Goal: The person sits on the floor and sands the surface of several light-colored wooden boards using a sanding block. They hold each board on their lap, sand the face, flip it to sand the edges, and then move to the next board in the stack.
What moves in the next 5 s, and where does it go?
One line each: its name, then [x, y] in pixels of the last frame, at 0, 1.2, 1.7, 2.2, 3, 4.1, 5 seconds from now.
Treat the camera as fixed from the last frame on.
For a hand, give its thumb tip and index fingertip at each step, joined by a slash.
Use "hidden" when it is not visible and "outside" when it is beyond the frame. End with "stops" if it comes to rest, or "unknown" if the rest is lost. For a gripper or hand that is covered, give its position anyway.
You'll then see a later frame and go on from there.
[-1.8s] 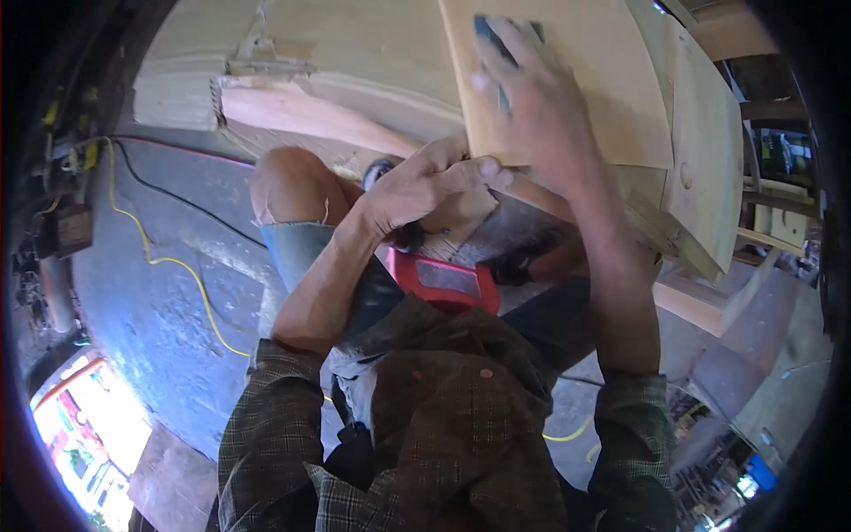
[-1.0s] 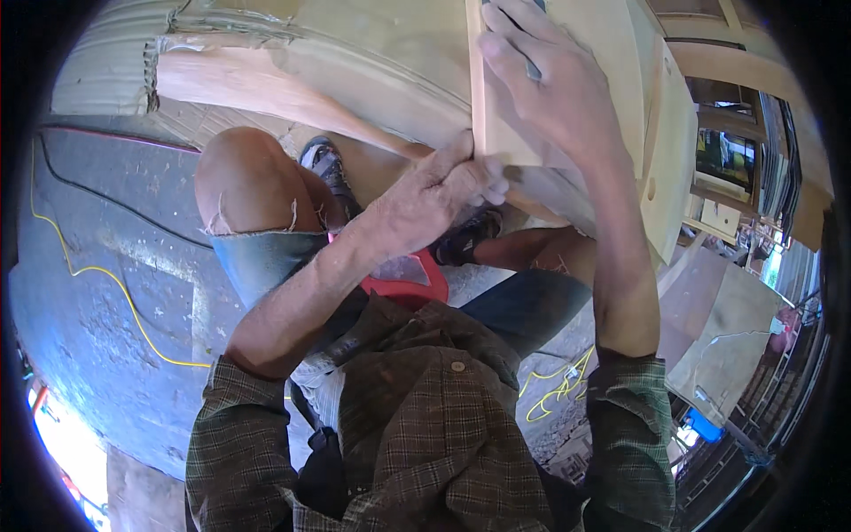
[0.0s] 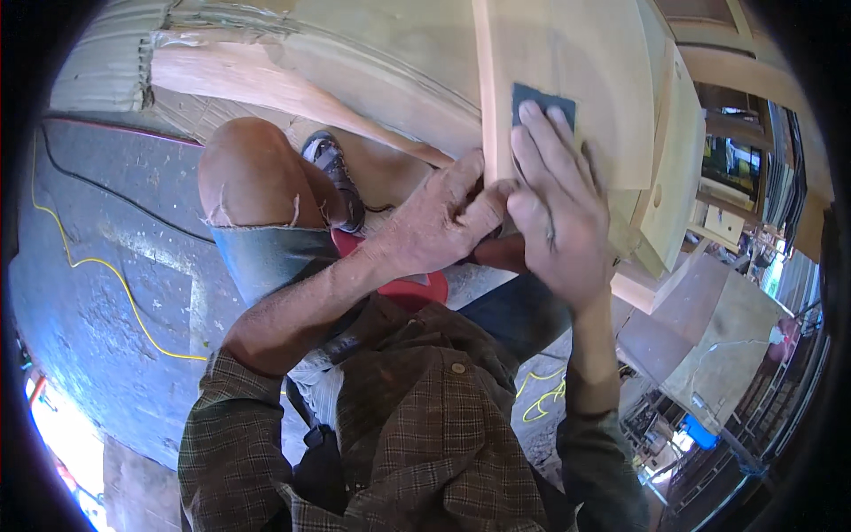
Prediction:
light wooden board: [565, 66] [577, 59] [583, 66] [585, 69] [585, 72] [592, 53] [596, 82]
dark blue-green sandpaper pad: [545, 140] [525, 133] [533, 161] [529, 75] [542, 201] [577, 65] [742, 159]
left hand: [500, 190]/[509, 168] [468, 165]/[486, 154] [479, 165]/[493, 158] [484, 168]/[494, 165] [479, 150]/[502, 147] [489, 155]/[491, 169] [493, 150]/[483, 169]
right hand: [511, 155]/[512, 102] [482, 144]/[490, 79] [484, 198]/[500, 132] [502, 101]/[510, 56] [512, 249]/[514, 206] [633, 43]/[607, 35] [739, 192]/[739, 187]

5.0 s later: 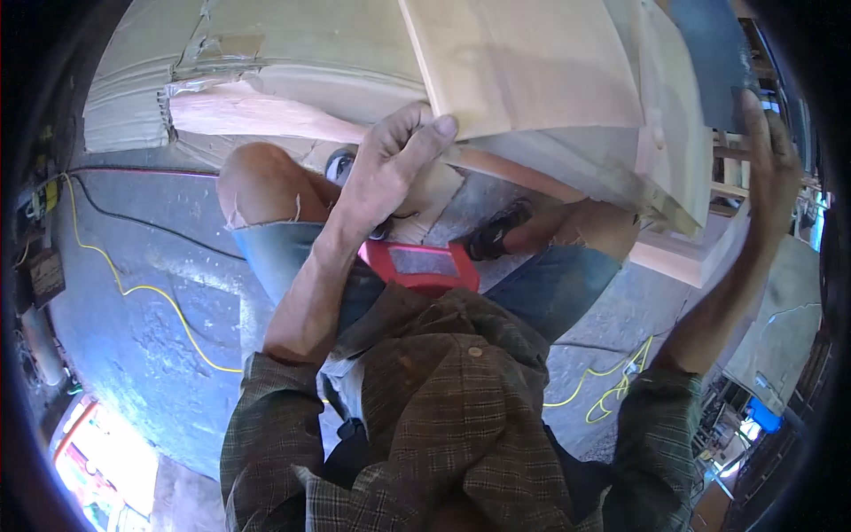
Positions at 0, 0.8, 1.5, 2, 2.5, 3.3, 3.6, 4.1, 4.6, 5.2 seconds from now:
light wooden board: [521, 29] [505, 2] [508, 37] [507, 39] [508, 32] [502, 9] [500, 13] outside [524, 9] [416, 43]
dark blue-green sandpaper pad: [715, 60] [524, 114] [517, 88] [516, 126] [500, 79] [515, 198] [635, 165] [554, 108] [561, 112] [474, 83]
left hand: [444, 119]/[449, 142] outside outside outside outside outside outside [424, 100]/[421, 53] [441, 101]/[407, 92] [233, 137]/[245, 115]
right hand: [726, 96]/[726, 93] [537, 165]/[526, 97] [516, 117]/[497, 77] [512, 136]/[493, 95] [502, 94]/[477, 53] [526, 227]/[496, 192] [619, 200]/[622, 138] [518, 170]/[537, 97] [568, 146]/[565, 110] [480, 136]/[466, 104]

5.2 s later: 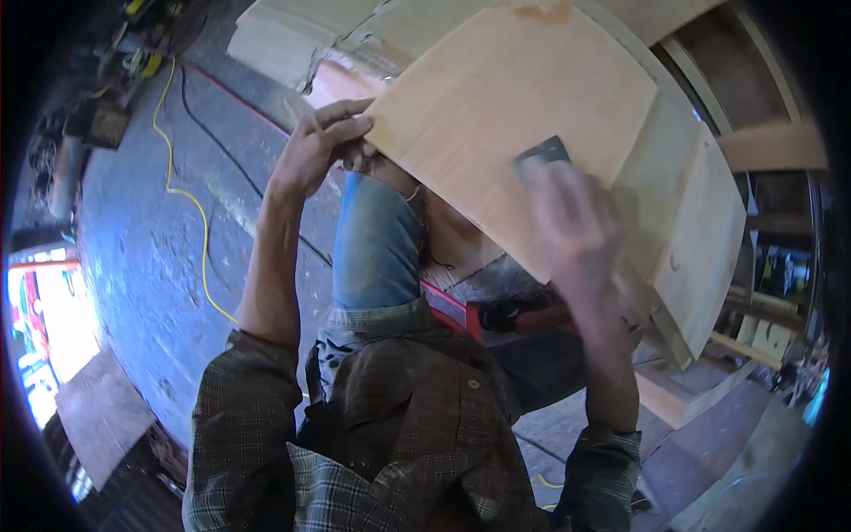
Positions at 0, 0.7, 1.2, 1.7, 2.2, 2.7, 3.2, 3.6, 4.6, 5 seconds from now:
light wooden board: [519, 120] [493, 110] [520, 177] [524, 159] [509, 150] [502, 148] [512, 153] [515, 155] stops
dark blue-green sandpaper pad: [545, 162] [660, 93] [686, 225] [644, 147] [573, 119] [537, 114] [655, 135] [653, 138] [538, 75] [527, 96]
left hand: [362, 117]/[375, 108] [428, 177]/[414, 144] [387, 184]/[398, 154] [426, 143]/[406, 95] [422, 146]/[400, 97] [416, 149]/[399, 100] [418, 147]/[403, 98] [416, 148]/[398, 98] [404, 157]/[396, 99] [402, 158]/[394, 100]
right hand: [535, 202]/[534, 173] [653, 84]/[667, 76] [670, 224]/[685, 203] [617, 145]/[621, 125] [541, 122]/[556, 108] [543, 122]/[552, 107] [617, 123]/[622, 118] [617, 124]/[618, 119] [547, 91]/[547, 75] [533, 113]/[541, 98]

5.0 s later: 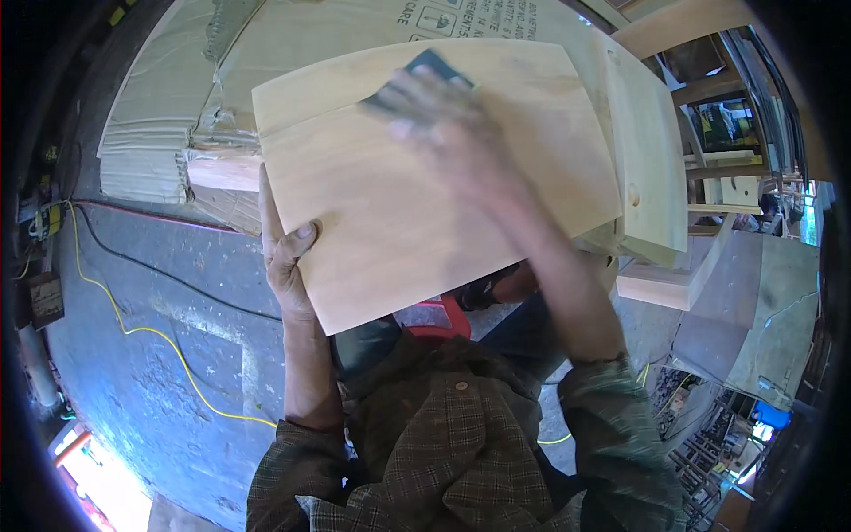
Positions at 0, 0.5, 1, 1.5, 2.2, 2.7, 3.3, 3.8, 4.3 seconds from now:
dark blue-green sandpaper pad: [416, 88] [506, 53] [500, 62] [569, 63] [379, 93] [532, 94] [572, 109] [544, 107] [591, 93]
right hand: [430, 104]/[432, 83] [469, 67]/[469, 55] [501, 61]/[511, 52] [532, 63]/[530, 62] [378, 111]/[384, 92] [507, 105]/[509, 91] [557, 118]/[563, 98] [547, 111]/[551, 94] [559, 101]/[566, 88]

